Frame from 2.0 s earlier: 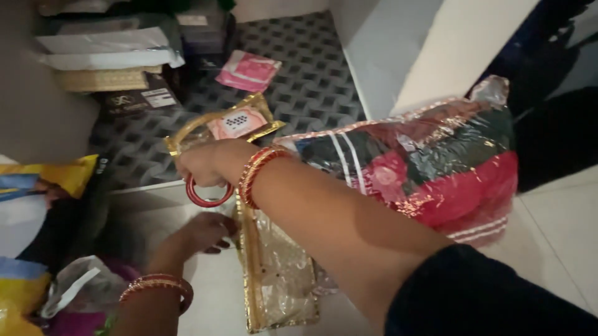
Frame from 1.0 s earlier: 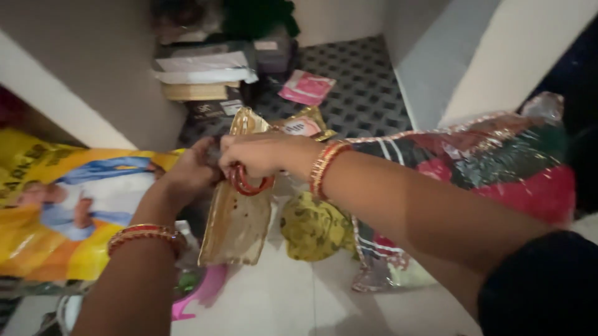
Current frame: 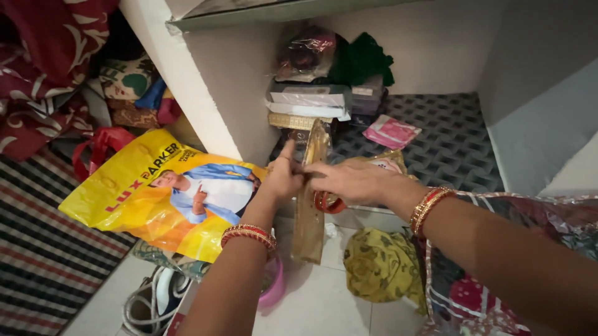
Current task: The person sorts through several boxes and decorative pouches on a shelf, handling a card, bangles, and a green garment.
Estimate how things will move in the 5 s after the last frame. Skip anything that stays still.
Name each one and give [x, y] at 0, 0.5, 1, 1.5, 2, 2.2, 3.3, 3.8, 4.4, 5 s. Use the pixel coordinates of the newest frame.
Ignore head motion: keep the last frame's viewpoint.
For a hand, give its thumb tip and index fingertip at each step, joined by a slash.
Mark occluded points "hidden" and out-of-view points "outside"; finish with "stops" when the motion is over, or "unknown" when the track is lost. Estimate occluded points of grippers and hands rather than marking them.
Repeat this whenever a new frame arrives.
clear gold-trimmed zip pouch: [311, 194] [305, 190] [314, 211] [328, 216] [333, 208] [328, 201] [321, 209] [317, 219] [327, 216] [340, 217]
gold patterned pouch: [383, 165] [383, 165] [383, 165] [383, 165] [383, 165] [383, 165] [365, 182] [355, 182] [362, 185] [394, 183]
set of red bangles: [329, 200] [327, 180] [337, 183] [329, 190] [329, 192] [326, 206] [327, 228] hidden hidden hidden
pink card with black dots: [384, 172] [384, 172] [384, 172] [384, 172] [384, 172] [384, 172] [364, 182] [345, 181] [355, 192] [355, 187]
left hand: [301, 176]/[291, 138] [309, 174]/[289, 144] [314, 172]/[305, 170] [318, 172]/[322, 164] [313, 165]/[320, 167] [311, 159]/[316, 165] [297, 187]/[301, 183] [322, 188]/[307, 180] [338, 199]/[329, 173] [350, 192]/[340, 172]
right hand: [340, 194]/[321, 191] [330, 166]/[320, 159] [337, 178]/[339, 180] [327, 184]/[326, 184] [329, 192]/[333, 192] [328, 210]/[332, 212] [374, 194]/[358, 168] [366, 195]/[361, 193] [359, 189]/[358, 192] [377, 194]/[377, 189]

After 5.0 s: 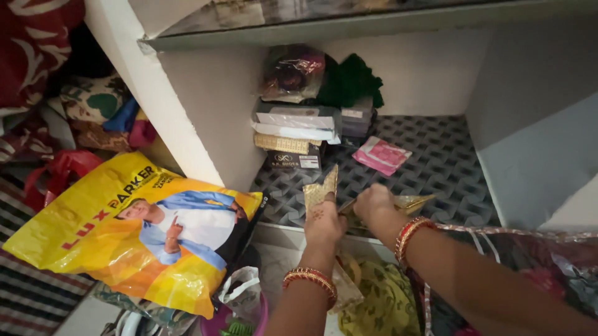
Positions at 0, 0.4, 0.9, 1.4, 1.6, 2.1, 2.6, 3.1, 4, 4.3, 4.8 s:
clear gold-trimmed zip pouch: [331, 243] [326, 253] [318, 243] [305, 246] [307, 249] [317, 232] [318, 233] [311, 224] [310, 192] [327, 186] [342, 180]
gold patterned pouch: [388, 207] [355, 197] [428, 201] stops
set of red bangles: hidden hidden hidden [308, 256] [309, 259] [322, 238] [325, 234] [308, 238] [319, 194] [326, 193] [331, 194]
second set of red bangles: hidden hidden [325, 201] [313, 232] [313, 212] [317, 221] [322, 225] [311, 219] [290, 209] [302, 203] hidden
left hand: [342, 217]/[331, 195] [322, 208]/[307, 190] [306, 208]/[301, 192] [291, 211]/[298, 201] [292, 208]/[299, 201] [296, 196]/[302, 186] [298, 200]/[308, 186] [323, 226]/[313, 196] [280, 190]/[291, 170] [286, 178]/[285, 159] [331, 158]/[326, 152]
right hand: [370, 217]/[369, 212] [358, 215]/[358, 199] [332, 190]/[332, 193] [314, 224]/[315, 228] [313, 208]/[312, 210] [324, 184]/[324, 177] [319, 202]/[327, 189] [323, 185]/[321, 176] [344, 148]/[344, 133] [339, 136]/[337, 138] [336, 140]/[330, 143]

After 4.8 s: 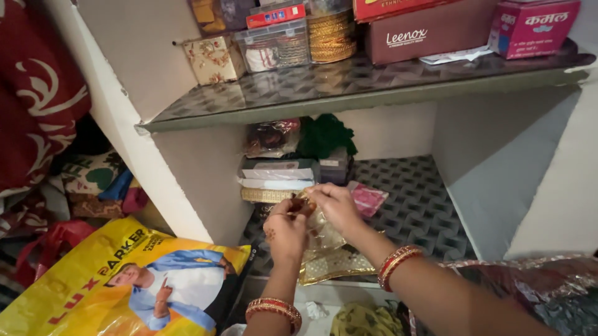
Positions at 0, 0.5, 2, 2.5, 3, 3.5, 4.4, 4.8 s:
clear gold-trimmed zip pouch: [318, 229] [330, 229] [350, 255] stops
set of red bangles: [312, 241] [317, 240] [330, 252] stops
green crocheted garment: [325, 136] [325, 136] [325, 136] [293, 207] [280, 234] [297, 241] [282, 249] [274, 231]
left hand: [306, 210]/[302, 204] [305, 227]/[295, 206] [291, 207]/[283, 197] [271, 193]/[263, 179] [254, 193]/[257, 181] [249, 219]/[258, 218] [237, 184]/[252, 195] [265, 190]/[268, 181]
right hand: [310, 192]/[306, 194] [341, 190]/[339, 188] [302, 167]/[309, 143] [292, 140]/[288, 131] [272, 174]/[288, 133] [288, 172]/[293, 166] [264, 213]/[271, 202] [285, 205]/[283, 176]

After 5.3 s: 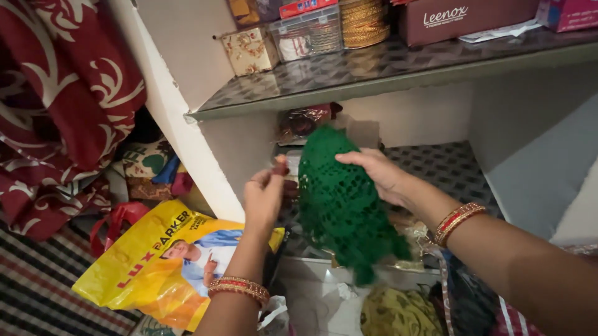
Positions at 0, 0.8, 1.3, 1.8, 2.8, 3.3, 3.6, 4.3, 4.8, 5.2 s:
clear gold-trimmed zip pouch: [402, 241] [402, 241] [402, 241] [402, 241] [402, 241] [402, 241] [402, 241] [402, 241] [376, 245] [361, 260]
green crocheted garment: [346, 203] [332, 233] [345, 199] [334, 184] [336, 183] [382, 180] [384, 194] [392, 211] [406, 178] [371, 195]
left hand: [281, 166]/[288, 177] [332, 205]/[332, 198] [285, 170]/[278, 178] [300, 177]/[311, 175] [311, 180]/[320, 170] [338, 172]/[347, 188] [387, 214]/[342, 168] [371, 184]/[364, 179] [346, 231]/[353, 220] [332, 236]/[342, 230]
right hand: [338, 156]/[326, 160] [329, 169]/[345, 134] [348, 185]/[356, 168] [350, 149]/[342, 151] [345, 177]/[344, 159] [377, 174]/[375, 172] [401, 159]/[376, 180] [372, 210]/[372, 185] [405, 168]/[405, 163] [370, 190]/[348, 184]

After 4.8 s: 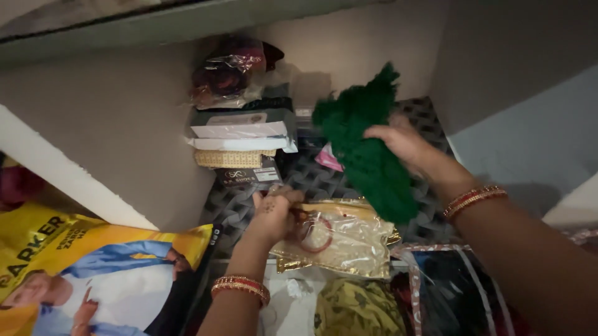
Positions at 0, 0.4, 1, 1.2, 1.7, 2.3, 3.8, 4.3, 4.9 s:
clear gold-trimmed zip pouch: [332, 238] [313, 270] [297, 242] [306, 273] [268, 240] [250, 236] [273, 226] [303, 225] [290, 232]
green crocheted garment: [367, 145] [324, 173] [293, 261] [280, 258] [307, 237] [293, 221] [275, 219] [294, 229] [295, 229]
left hand: [293, 217]/[302, 202] [274, 231]/[287, 222] [270, 216]/[276, 209] [269, 214]/[275, 206] [283, 253]/[271, 206] [294, 256]/[285, 199] [311, 237]/[307, 198] [260, 228]/[270, 210] [271, 237]/[273, 222]
right hand: [367, 132]/[366, 124] [322, 167]/[292, 158] [305, 251]/[267, 248] [298, 246]/[284, 239] [276, 245]/[269, 203] [294, 196]/[301, 202] [339, 212]/[328, 207] [287, 266]/[270, 231] [290, 243]/[290, 221]

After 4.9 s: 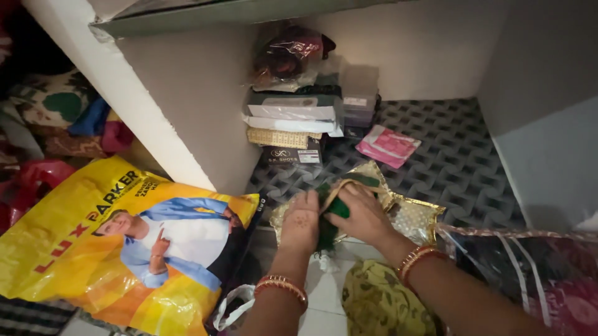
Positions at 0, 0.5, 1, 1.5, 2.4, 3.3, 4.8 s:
clear gold-trimmed zip pouch: [335, 205] [325, 215] [324, 221] [321, 228] [312, 233] [325, 251] [325, 258]
green crocheted garment: [335, 207] [327, 207] [327, 206] [325, 211] [307, 225] [322, 249] [306, 261]
left hand: [311, 213]/[315, 199] [311, 219]/[306, 204] [326, 230]/[322, 208] [322, 222]/[335, 203] [317, 249]/[332, 239] [339, 248]/[341, 239] [343, 241]/[343, 231]
right hand: [330, 218]/[332, 199] [338, 227]/[355, 228] [342, 232]/[338, 218] [330, 251]/[332, 228] [354, 268]/[339, 261] [351, 226]/[347, 223] [354, 225]/[354, 217]

